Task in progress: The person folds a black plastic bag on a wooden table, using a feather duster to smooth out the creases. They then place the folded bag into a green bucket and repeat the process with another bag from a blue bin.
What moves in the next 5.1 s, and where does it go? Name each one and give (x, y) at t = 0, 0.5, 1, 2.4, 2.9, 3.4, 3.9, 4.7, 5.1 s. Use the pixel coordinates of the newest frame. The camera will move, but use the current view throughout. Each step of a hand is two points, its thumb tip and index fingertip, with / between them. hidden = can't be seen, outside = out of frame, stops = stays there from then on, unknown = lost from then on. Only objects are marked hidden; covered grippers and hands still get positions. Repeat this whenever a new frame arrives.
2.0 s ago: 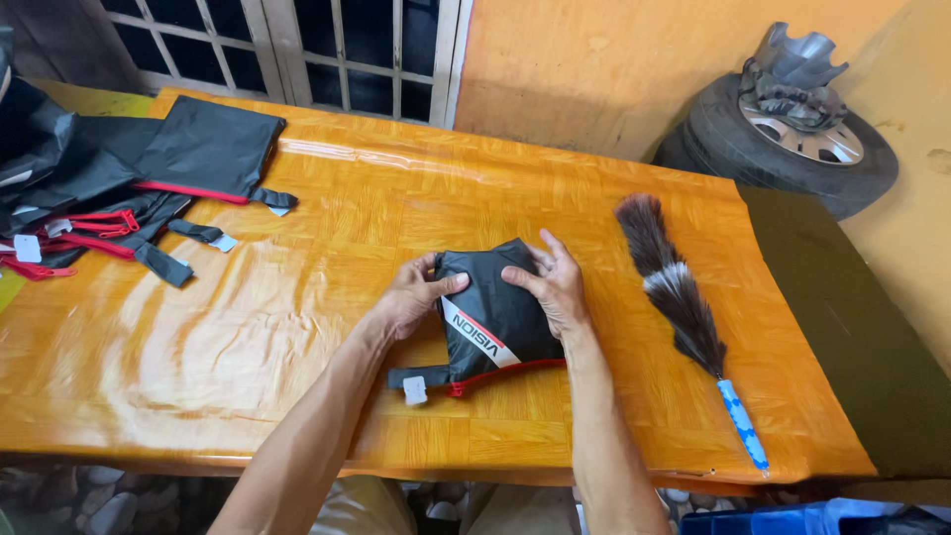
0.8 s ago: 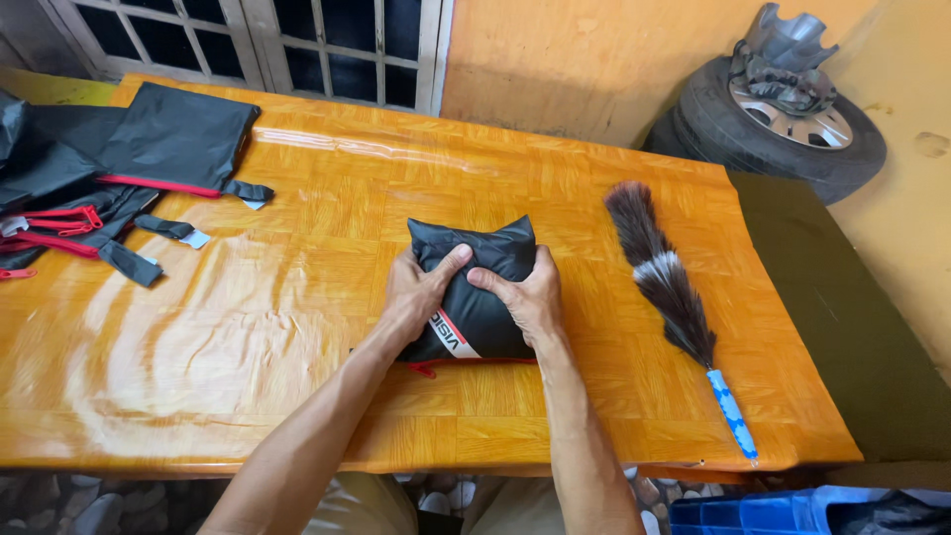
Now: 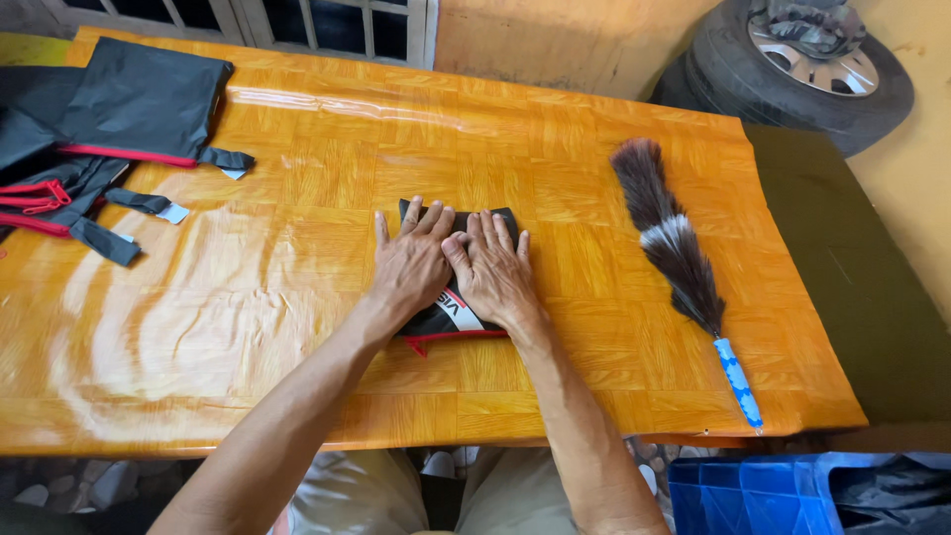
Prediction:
black VISION pouch with red zipper: (458, 275) (450, 285) (467, 286) (460, 279) (473, 280) (468, 296) (460, 300) (445, 317) (438, 314)
left hand: (463, 246)/(457, 222) (455, 248)/(445, 213) (469, 251)/(454, 215) (466, 243)/(461, 222) (457, 236)/(394, 193) (457, 253)/(427, 245) (466, 282)/(457, 239) (426, 272)/(408, 222) (472, 296)/(443, 253)
right hand: (447, 248)/(473, 227) (445, 258)/(463, 223) (474, 212)/(466, 221) (468, 230)/(468, 229) (474, 234)/(522, 227) (485, 259)/(494, 256) (477, 265)/(484, 232) (473, 271)/(479, 238) (455, 281)/(470, 244)

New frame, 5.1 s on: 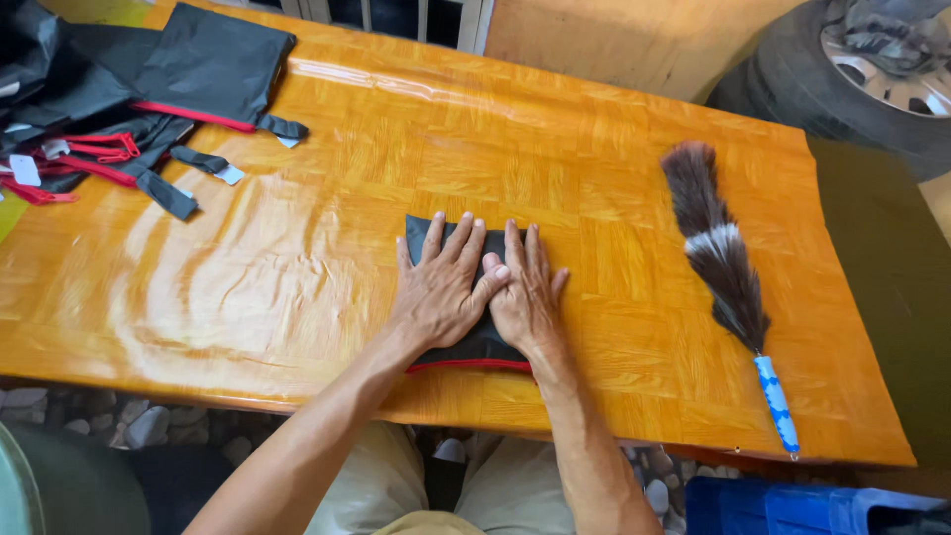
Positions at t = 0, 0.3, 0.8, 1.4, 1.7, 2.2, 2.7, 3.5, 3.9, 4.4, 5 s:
black VISION pouch with red zipper: (473, 294) (471, 296) (421, 311) (179, 355) outside outside outside hidden hidden hidden hidden
feather duster with blue handle: (724, 270) (724, 270) (724, 270) (724, 270) (724, 270) (724, 270) (724, 270) (724, 270) (724, 270) (718, 264) (819, 343)
left hand: (510, 279)/(483, 234) (504, 283)/(476, 235) (389, 288)/(409, 245) (60, 456)/(133, 464) outside outside outside unknown
right hand: (492, 264)/(510, 229) (512, 258)/(551, 236) (472, 297)/(465, 265) (271, 288)/(276, 277) outside outside outside (612, 349)/(634, 329) (613, 357)/(637, 340) (751, 395)/(766, 389) (804, 459)/(820, 449)

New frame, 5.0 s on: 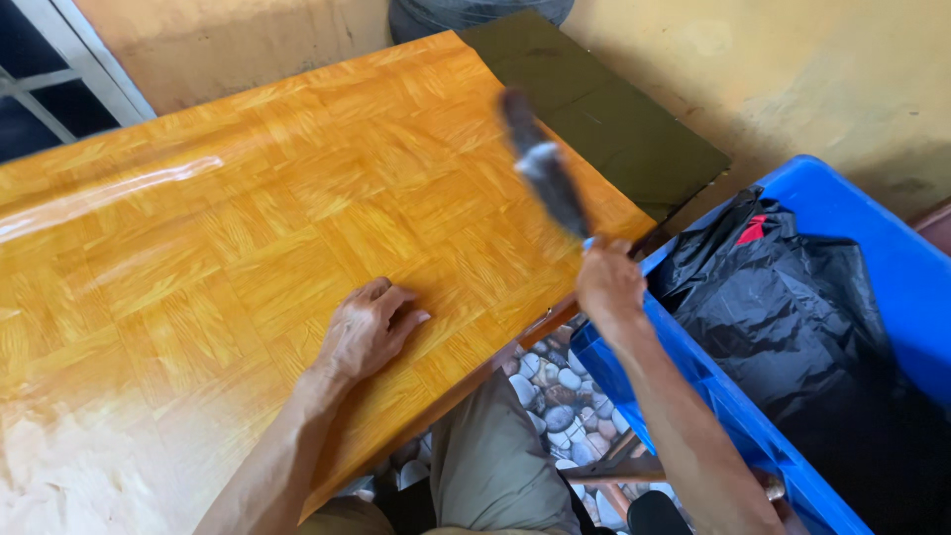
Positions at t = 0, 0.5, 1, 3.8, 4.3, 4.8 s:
feather duster with blue handle: (550, 181) (600, 142) (587, 131) (587, 131) (587, 131) (595, 127)
black plastic raincoat with red trim: (795, 342) (795, 342) (879, 399) (328, 322) (221, 327) (197, 336)
left hand: (426, 325)/(413, 309) (417, 323)/(406, 307) (404, 317)/(395, 298) outside/(13, 432) outside outside
right hand: (582, 271)/(589, 255) (606, 222)/(622, 203) (768, 226)/(760, 221) (488, 264)/(481, 273) (556, 217)/(566, 221) (595, 191)/(606, 187)

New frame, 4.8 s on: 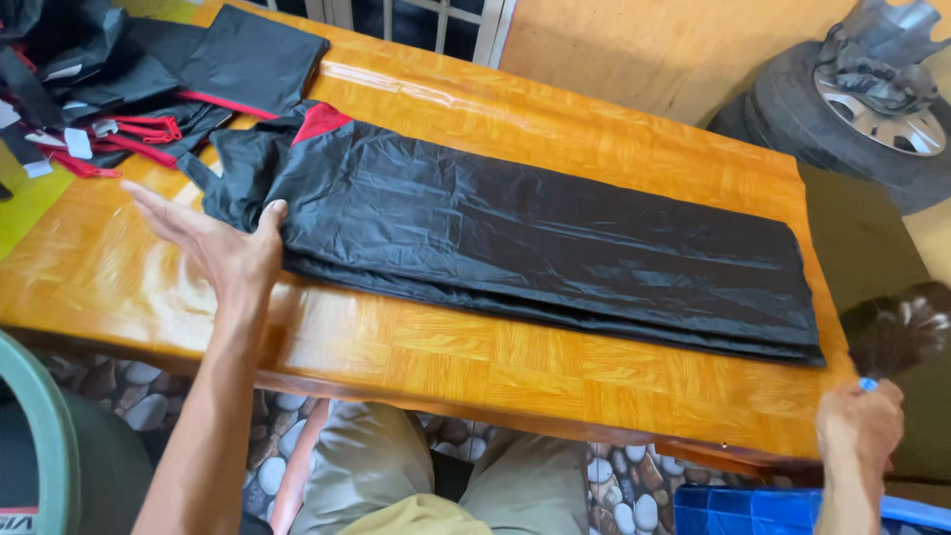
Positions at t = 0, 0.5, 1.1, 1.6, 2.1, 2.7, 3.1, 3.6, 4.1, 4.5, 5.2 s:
feather duster with blue handle: (896, 334) (483, 237) (512, 228) (469, 237) (852, 309) (857, 319) stops
black plastic raincoat with red trim: (505, 241) (522, 239) (516, 238) (516, 238) (516, 238) (508, 232) (513, 250) (480, 262) (461, 265) (493, 228) (460, 191)
left hand: (287, 215)/(152, 201) (435, 264)/(415, 220) (361, 219)/(295, 178) (407, 267)/(370, 214) (410, 266)/(361, 211) (297, 236)/(204, 219) (323, 269)/(251, 221) (301, 282)/(192, 245) (322, 289)/(143, 261) (311, 293)/(161, 254) (312, 292)/(170, 247)
right hand: (854, 388)/(868, 395) (572, 363)/(552, 317) (552, 344)/(552, 299) (545, 348)/(534, 308) (841, 408)/(845, 394) (683, 337)/(669, 305) (647, 342)/(623, 326) (611, 351)/(597, 332) (645, 197)/(628, 193) (635, 95)/(621, 94) (558, 142)/(569, 104)

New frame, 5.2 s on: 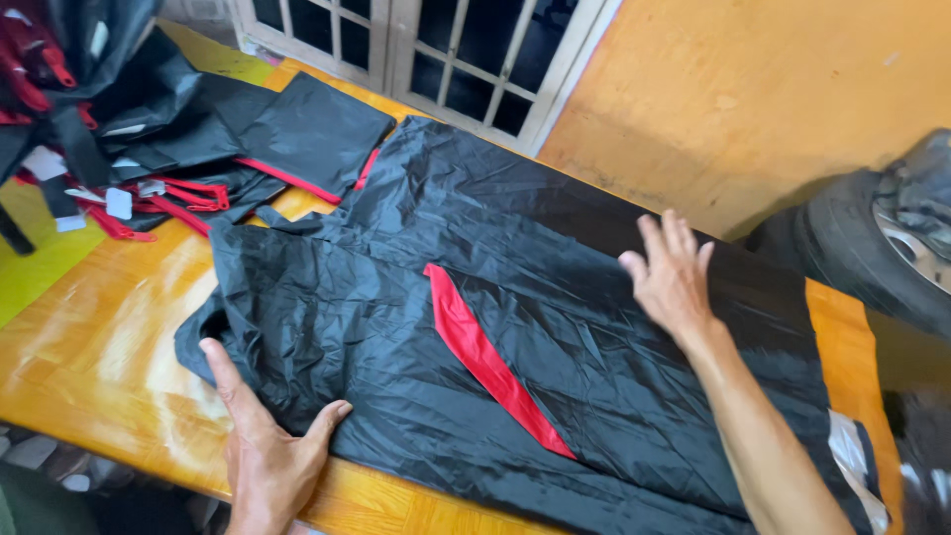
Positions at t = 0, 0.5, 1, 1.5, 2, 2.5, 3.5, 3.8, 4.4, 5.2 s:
feather duster with blue handle: (924, 498) (938, 515) (939, 345) (447, 240) (478, 223) (461, 192) (519, 249) (759, 342) (597, 395) (444, 433)
black plastic raincoat with red trim: (535, 334) (523, 329) (565, 386) (569, 393) (574, 392) (560, 390) (552, 353) stops
left hand: (345, 414)/(201, 351) (324, 389)/(247, 413) (343, 420)/(215, 346) (339, 426)/(235, 336) (332, 406)/(221, 341) (315, 423)/(199, 367) (449, 303)/(426, 254) (457, 303)/(434, 250) (430, 293)/(411, 242) (426, 272)/(425, 250)
right hand: (628, 266)/(645, 228) outside (862, 530)/(897, 497) (507, 362)/(494, 323) (520, 337)/(530, 306) (514, 330)/(532, 320) (567, 377)/(561, 334) (782, 466)/(776, 437) outside/(660, 530) outside

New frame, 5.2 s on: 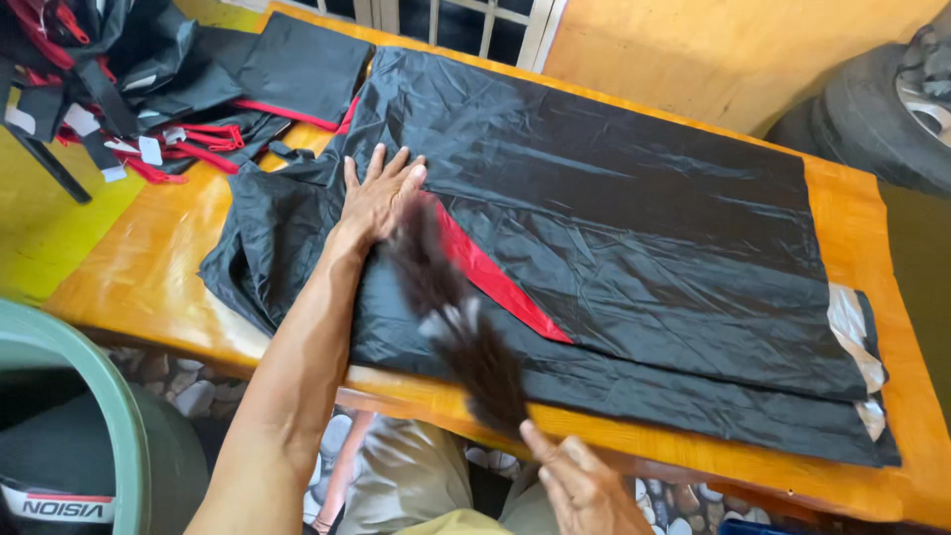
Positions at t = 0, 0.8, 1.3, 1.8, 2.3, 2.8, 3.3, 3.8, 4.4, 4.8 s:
feather duster with blue handle: (464, 339) (549, 363) (559, 295) outside (721, 333) (289, 364) (545, 268) outside outside outside
black plastic raincoat with red trim: (557, 245) (557, 245) (557, 245) (557, 245) (557, 245) (557, 245) (557, 245) (535, 248) (533, 262) (526, 264)
left hand: (423, 185)/(422, 171) (427, 224)/(433, 219) (442, 232)/(411, 173) (444, 228)/(423, 177) (383, 206)/(369, 198) (288, 326)/(273, 286) (302, 300)/(254, 279) (554, 347)/(584, 328) (579, 148)/(594, 146) (569, 238)/(561, 180)
right hand: (558, 481)/(541, 431) outside/(641, 517) (623, 454)/(598, 392) outside (746, 481)/(755, 434) (442, 452)/(418, 405) (623, 448)/(626, 394) (830, 449)/(881, 453) (815, 440)/(876, 440) (838, 453)/(883, 453)

